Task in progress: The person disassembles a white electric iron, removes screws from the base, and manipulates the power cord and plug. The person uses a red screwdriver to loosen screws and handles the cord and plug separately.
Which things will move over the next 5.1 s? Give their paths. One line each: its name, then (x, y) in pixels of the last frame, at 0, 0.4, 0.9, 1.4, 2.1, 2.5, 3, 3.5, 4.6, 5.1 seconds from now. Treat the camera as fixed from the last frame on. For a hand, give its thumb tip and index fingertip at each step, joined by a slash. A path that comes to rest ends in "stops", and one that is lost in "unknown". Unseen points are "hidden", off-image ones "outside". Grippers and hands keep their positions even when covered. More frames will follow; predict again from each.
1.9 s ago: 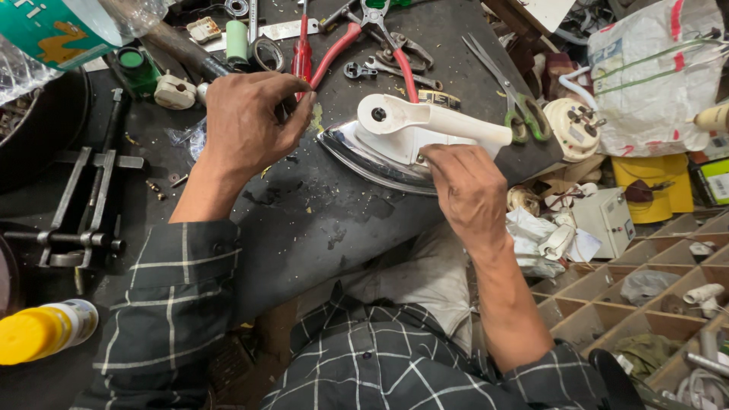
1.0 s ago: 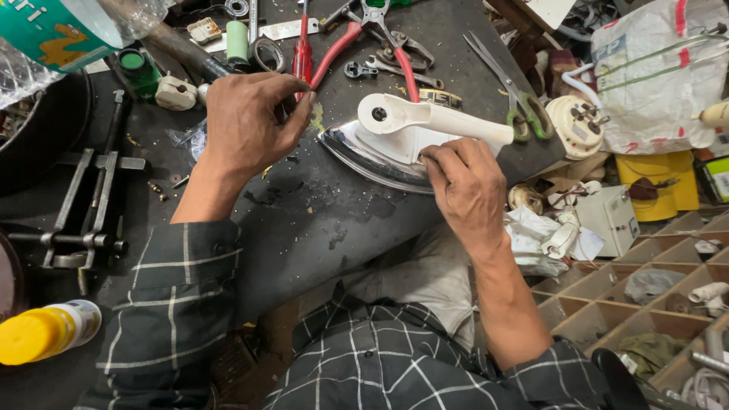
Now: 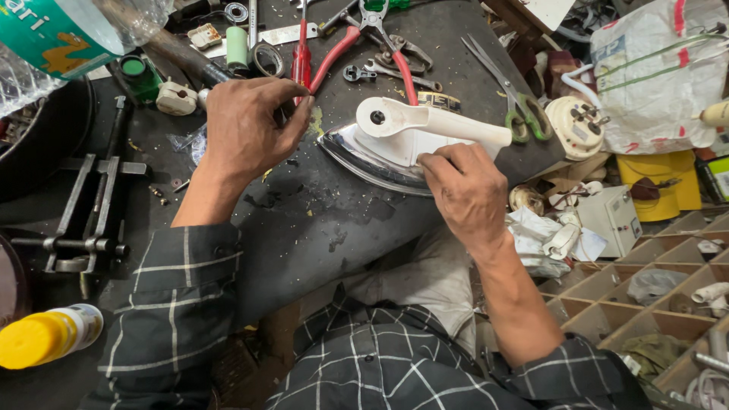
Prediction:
red screwdriver: (301, 60) (301, 60) (301, 60) (301, 60) (301, 60) (301, 60) (303, 59) hidden (532, 97) (520, 100)
left hand: (308, 99)/(301, 95) (307, 100)/(302, 95) (312, 96)/(305, 92) (313, 97)/(307, 91) (324, 127)/(319, 85) (320, 121)/(316, 94) (305, 122)/(319, 96) (300, 93)/(315, 39) (317, 104)/(322, 78) (315, 104)/(320, 82)
right hand: (425, 165)/(422, 158) (426, 168)/(421, 157) (427, 165)/(425, 155) (425, 163)/(425, 154) (426, 165)/(424, 155) (425, 166)/(426, 157) (432, 163)/(430, 152) (377, 136)/(378, 98) (518, 114)/(625, 63) (503, 112)/(601, 57)

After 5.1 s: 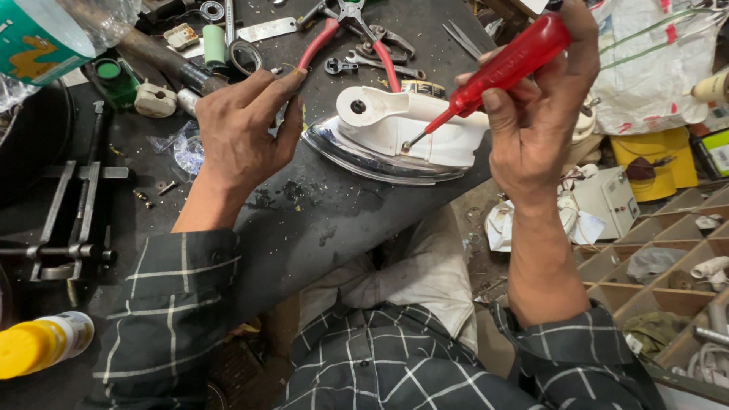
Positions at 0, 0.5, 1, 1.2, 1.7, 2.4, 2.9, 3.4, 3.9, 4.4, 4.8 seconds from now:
red screwdriver: (497, 75) (494, 67) (489, 66) (487, 65) (501, 67) (501, 67) (501, 69) (502, 72) (489, 69) (482, 48) (494, 58)
right hand: (484, 91)/(577, 28) (482, 84)/(571, 17) (454, 95)/(550, 25) (442, 94)/(542, 22) (458, 98)/(555, 24) (460, 99)/(549, 24) (456, 103)/(556, 34) (458, 107)/(559, 39) (449, 107)/(540, 28) (454, 76)/outside (450, 92)/(558, 5)

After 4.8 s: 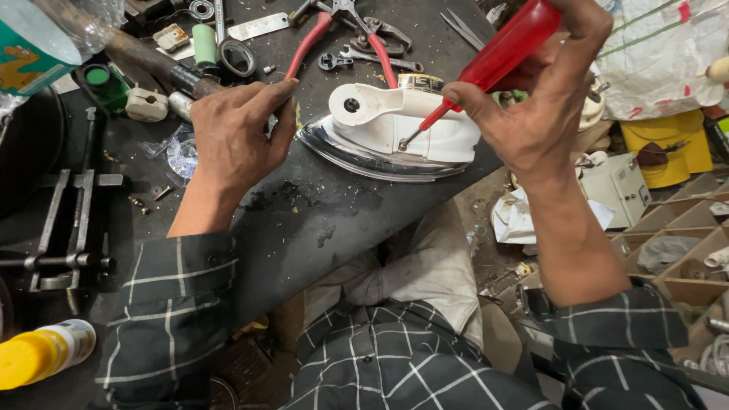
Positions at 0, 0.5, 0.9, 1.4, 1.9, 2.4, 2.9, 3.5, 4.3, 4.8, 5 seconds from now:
red screwdriver: (490, 65) (481, 62) (478, 70) (476, 68) (482, 70) (475, 72) (469, 75) (473, 66) (469, 64) stops
right hand: (446, 98)/(554, 11) (445, 91)/outside (443, 96)/(514, 3) (443, 89)/outside (445, 90)/(492, 2) (439, 88)/(480, 8) (463, 97)/(483, 12) (430, 77)/outside (427, 82)/outside (433, 84)/outside (460, 92)/outside

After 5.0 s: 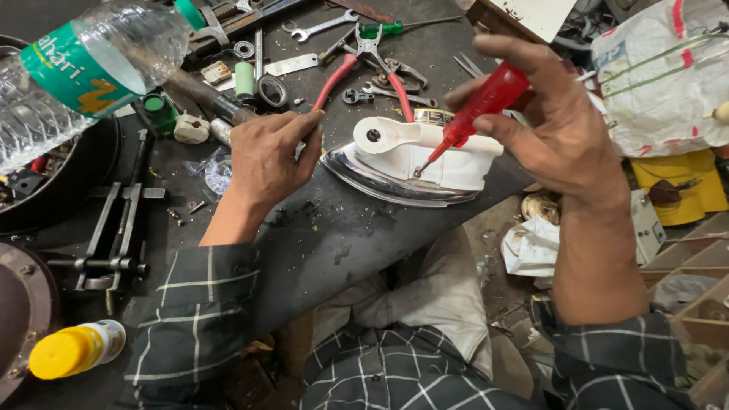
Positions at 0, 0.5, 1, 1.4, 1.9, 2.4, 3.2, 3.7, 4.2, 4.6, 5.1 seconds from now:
red screwdriver: (478, 107) (483, 112) (481, 112) (475, 106) (477, 105) (480, 104) (518, 125) (314, 147) outside (133, 90) (178, 72)
long thin metal screw: (197, 207) (197, 207) (197, 207) (197, 207) (197, 207) (197, 207) (197, 207) (197, 207) (207, 196) (216, 188) (226, 177)
left hand: (319, 128)/(319, 116) (326, 143)/(327, 112) (339, 176)/(345, 123) (341, 176)/(345, 124) (342, 176)/(345, 125) (342, 175)/(344, 124) (373, 174)/(355, 106) (290, 96)/(282, 63) (30, 59)/(31, 29) (116, 42)/(100, 6) (159, 41)/(148, 10)
right hand: (472, 128)/(479, 48) (479, 132)/(492, 54) (480, 131)/(483, 59) (478, 131)/(484, 51) (473, 122)/(489, 45) (450, 126)/(501, 49) (494, 144)/(570, 83) (328, 167)/(345, 122) (201, 207)/(194, 204) (217, 203)/(210, 196) (222, 184)/(202, 168)

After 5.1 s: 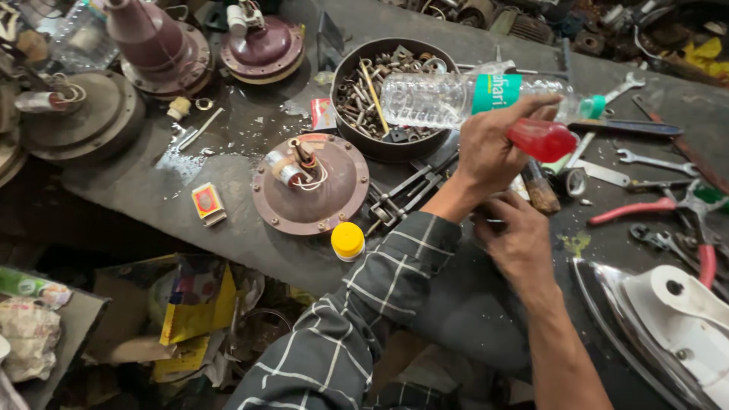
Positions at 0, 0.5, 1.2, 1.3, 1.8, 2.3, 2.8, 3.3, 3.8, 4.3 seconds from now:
red screwdriver: (535, 138) (526, 145) (507, 144) (505, 144) (508, 145) (508, 146) (506, 146) (507, 146) (538, 151) (563, 194)
left hand: (547, 115)/(560, 94) (546, 118)/(556, 101) (542, 106)/(551, 100) (541, 106)/(552, 98) (550, 105)/(547, 106) (552, 111)/(547, 117) (553, 111)/(544, 118) (554, 107)/(544, 116) (572, 128)/(591, 123) (571, 187)/(612, 160)
right hand: (477, 221)/(477, 202) (491, 211)/(486, 199) (491, 216)/(480, 192) (490, 217)/(480, 192) (490, 214)/(483, 189) (489, 207)/(482, 195) (495, 207)/(489, 183) (499, 203)/(490, 189) (524, 190)/(529, 167) (560, 183)/(563, 170)

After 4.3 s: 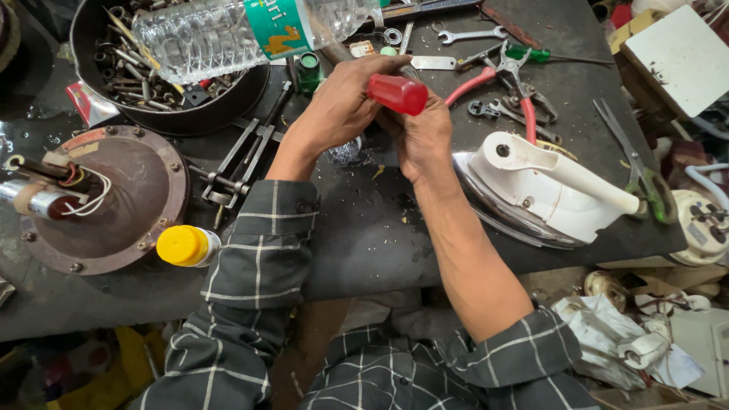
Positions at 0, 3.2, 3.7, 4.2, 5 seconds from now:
red screwdriver: (393, 93) hidden hidden (364, 49) (422, 79)

